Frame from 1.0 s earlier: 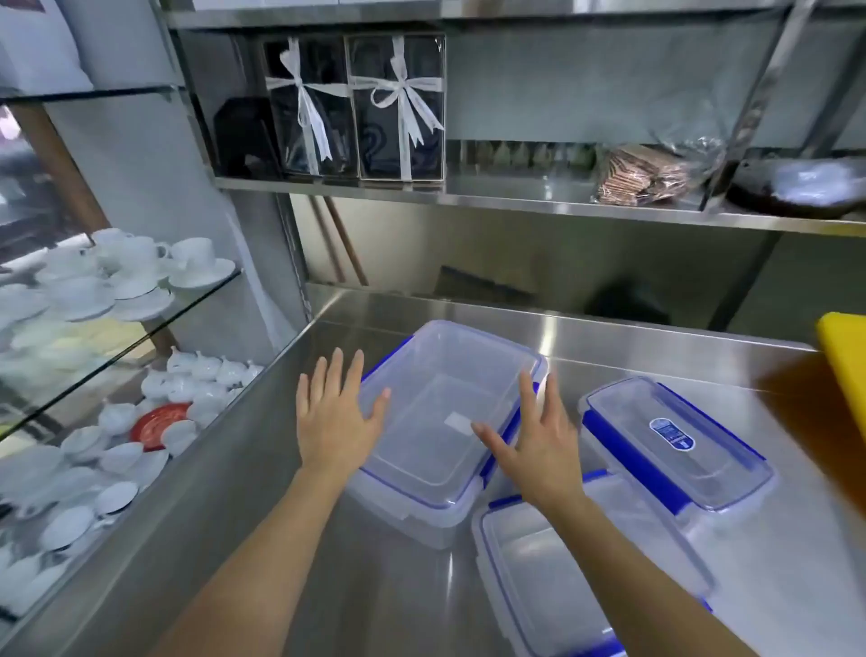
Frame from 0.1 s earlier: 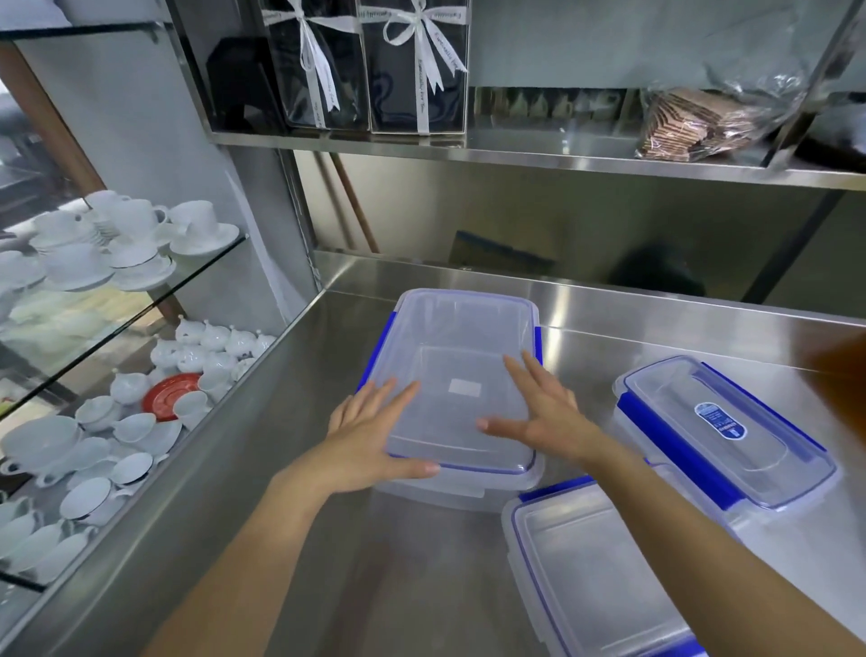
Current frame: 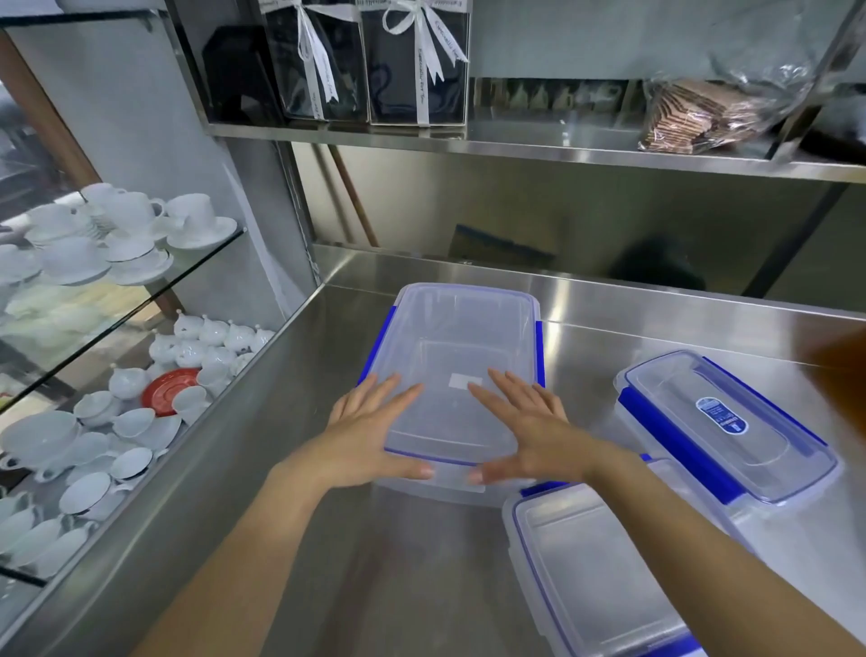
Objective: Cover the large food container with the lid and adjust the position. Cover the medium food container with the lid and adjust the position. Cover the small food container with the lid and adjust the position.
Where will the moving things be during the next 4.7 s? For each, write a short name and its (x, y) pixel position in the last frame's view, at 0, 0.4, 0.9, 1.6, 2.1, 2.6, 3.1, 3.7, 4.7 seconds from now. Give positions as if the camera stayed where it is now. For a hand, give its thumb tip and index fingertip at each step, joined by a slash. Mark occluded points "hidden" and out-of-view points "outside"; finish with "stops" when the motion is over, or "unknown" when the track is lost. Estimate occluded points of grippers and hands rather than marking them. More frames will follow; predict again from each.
large clear container with blue clips: (455, 382) (459, 351) (453, 337) stops
small clear container with blue label: (725, 428) (725, 428) (725, 428) (716, 426) (701, 411) (682, 396) (651, 354) stops
medium clear container with blue clips: (618, 569) (618, 569) (618, 569) (618, 569) (618, 569) (618, 569) (618, 569) (593, 569) (663, 588)
left hand: (436, 474)/(422, 379) (442, 420)/(431, 360) (489, 380)/(480, 343) (730, 452)/(667, 433) (712, 436)/(667, 405) (674, 438)/(644, 389) (637, 387)/(622, 353) (615, 468)/(595, 440) outside/(596, 480)
right hand: (467, 472)/(469, 378) (480, 433)/(477, 360) (511, 392)/(516, 343) (741, 423)/(795, 409) (727, 438)/(758, 433) (695, 460)/(704, 395) (670, 405)/(684, 361) (686, 462)/(705, 455) outside/(729, 505)

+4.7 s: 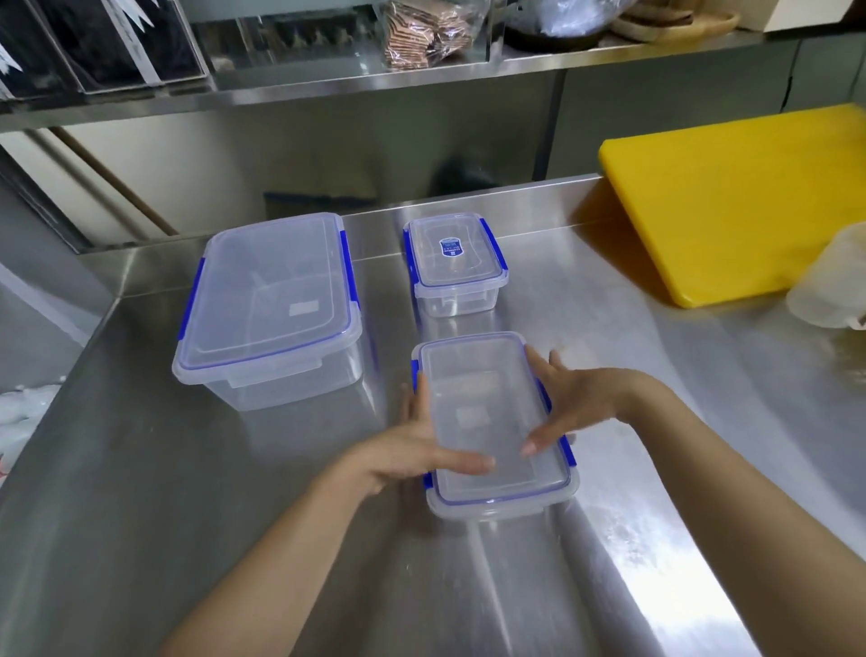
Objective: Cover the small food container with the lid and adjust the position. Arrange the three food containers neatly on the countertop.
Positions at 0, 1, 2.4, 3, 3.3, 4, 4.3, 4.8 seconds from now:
large clear container with blue clips: (271, 301) (271, 301) (271, 301) (253, 302) (220, 306) stops
small clear container with blue label: (453, 257) (453, 257) (453, 257) (453, 257) (453, 257) (446, 252) (452, 254) (428, 255)
medium clear container with blue clips: (489, 421) (590, 310) (573, 239) stops
left hand: (497, 468)/(425, 367) (610, 373)/(567, 304) (332, 217)/(326, 221) (180, 343)/(185, 343) (138, 346)/(143, 344) (407, 261)/(387, 239) (460, 263)/(431, 255) (433, 289)/(410, 271)
right hand: (516, 451)/(518, 342) (627, 373)/(628, 304) (440, 252)/(450, 248) (289, 325)/(313, 302) (237, 326)/(294, 301) (464, 248)/(490, 236) (464, 276)/(484, 264) (442, 274)/(458, 259)

